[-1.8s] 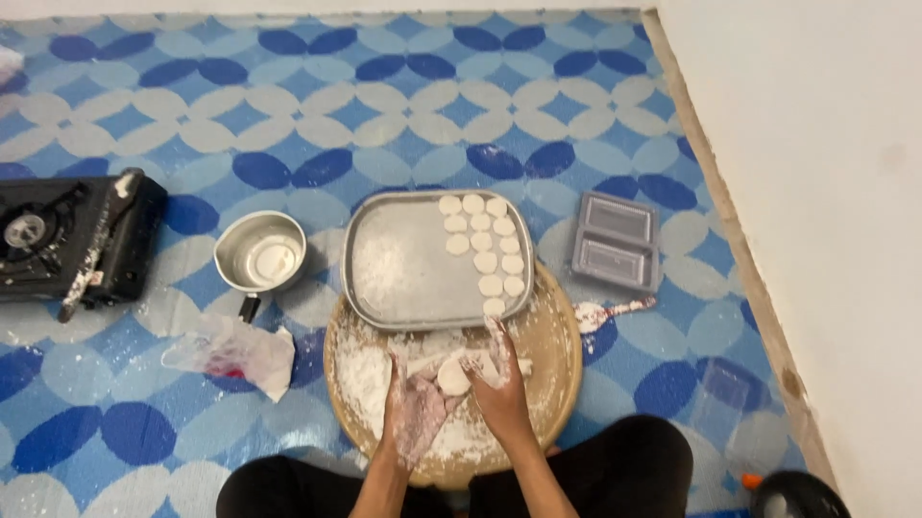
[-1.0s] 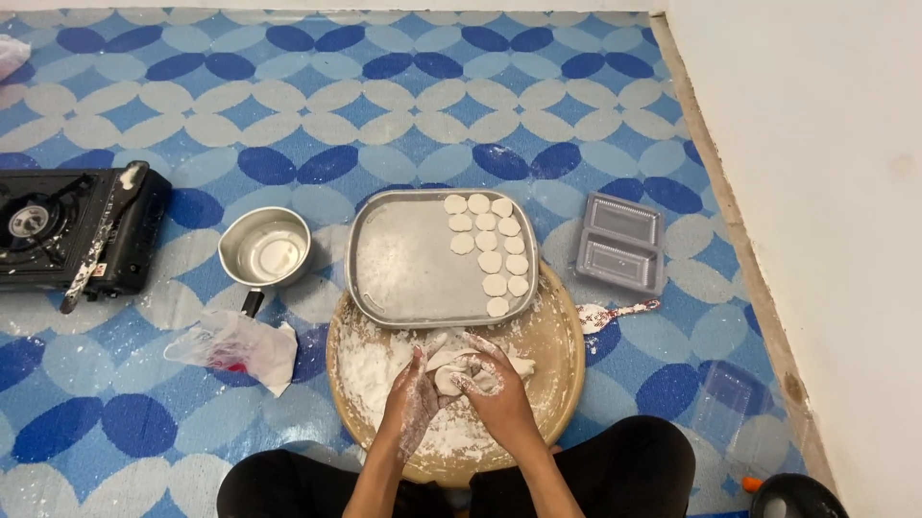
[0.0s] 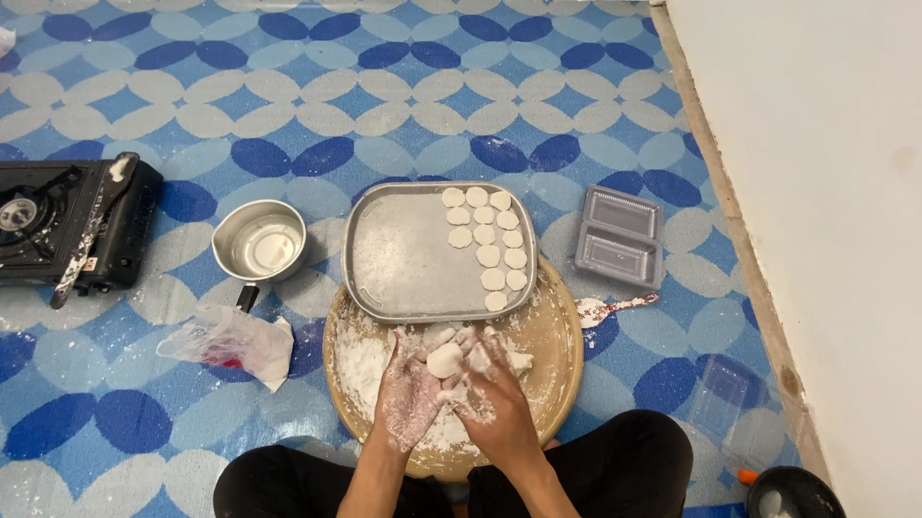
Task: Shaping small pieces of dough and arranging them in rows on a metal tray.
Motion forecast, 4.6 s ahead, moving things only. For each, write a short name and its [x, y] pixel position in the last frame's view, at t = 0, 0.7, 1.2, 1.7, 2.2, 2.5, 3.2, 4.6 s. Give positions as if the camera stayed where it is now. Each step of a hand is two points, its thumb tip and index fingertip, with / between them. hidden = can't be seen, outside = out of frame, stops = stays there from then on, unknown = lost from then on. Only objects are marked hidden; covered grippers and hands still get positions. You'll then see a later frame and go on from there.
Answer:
small white dough disc: [445, 360] [443, 359] [449, 362] [440, 362] [440, 371] [441, 366] [449, 362] [464, 330]
left hand: [399, 334]/[447, 332] [435, 356]/[443, 325] [436, 355]/[419, 364] [418, 350]/[433, 328] [432, 356]/[454, 324] [433, 334]/[442, 320] [461, 356]/[455, 331] [449, 327]/[453, 318]
right hand: [459, 412]/[454, 361] [464, 368]/[475, 333] [465, 364]/[489, 331] [456, 379]/[481, 332] [436, 387]/[445, 366] [448, 384]/[461, 358] [465, 374]/[476, 353] [481, 341]/[482, 316]

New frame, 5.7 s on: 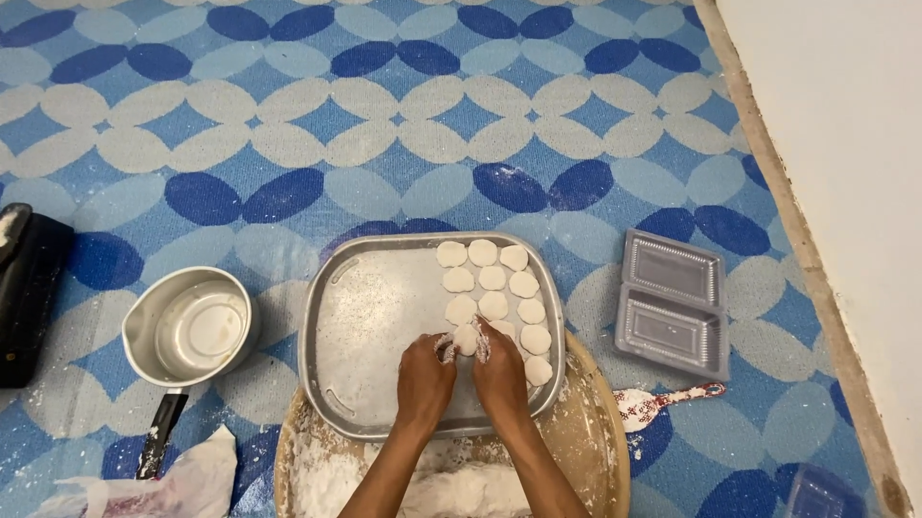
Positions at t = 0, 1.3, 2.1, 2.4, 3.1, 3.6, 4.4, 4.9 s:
left hand: [456, 352]/[453, 343] [453, 325]/[440, 298] [449, 305]/[450, 297] [446, 296]/[437, 272] [445, 292]/[445, 280] [440, 306]/[439, 289] [459, 365]/[460, 320] [455, 363]/[456, 324]
right hand: [483, 351]/[478, 325] [475, 313]/[481, 287] [472, 303]/[470, 286] [470, 289]/[470, 267] [484, 295]/[467, 275] [496, 310]/[481, 291] [467, 365]/[474, 321] [480, 366]/[477, 323]

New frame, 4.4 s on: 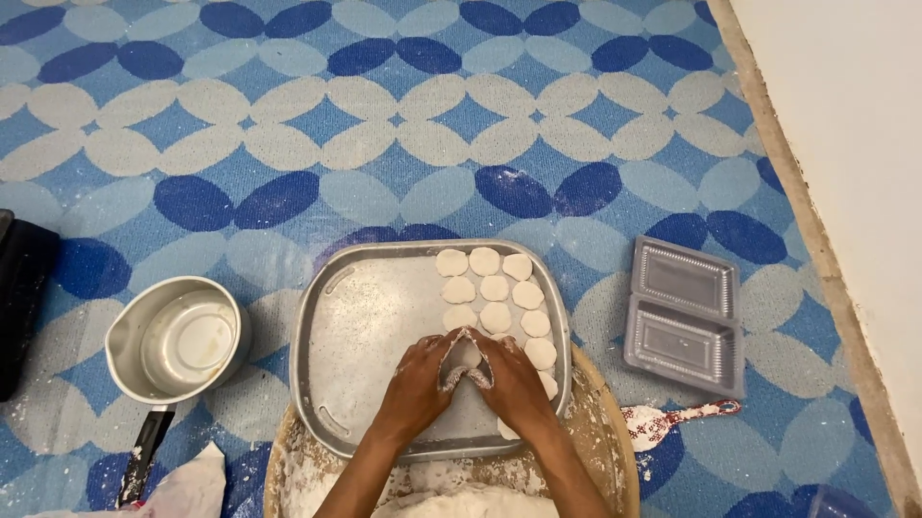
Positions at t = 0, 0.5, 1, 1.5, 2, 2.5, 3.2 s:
long floury dough log: [458, 507] [458, 507] [458, 507] [458, 507] [458, 507] outside outside
left hand: [458, 381]/[459, 333] [454, 378]/[454, 337] [453, 377]/[454, 341] [455, 347]/[444, 313] [484, 469]/[490, 433] outside/[535, 492] outside/[525, 487]
right hand: [466, 380]/[473, 334] [480, 380]/[476, 336] [477, 385]/[482, 341] [476, 349]/[473, 329] [558, 484]/[563, 440] outside/[561, 503] outside/[586, 499]

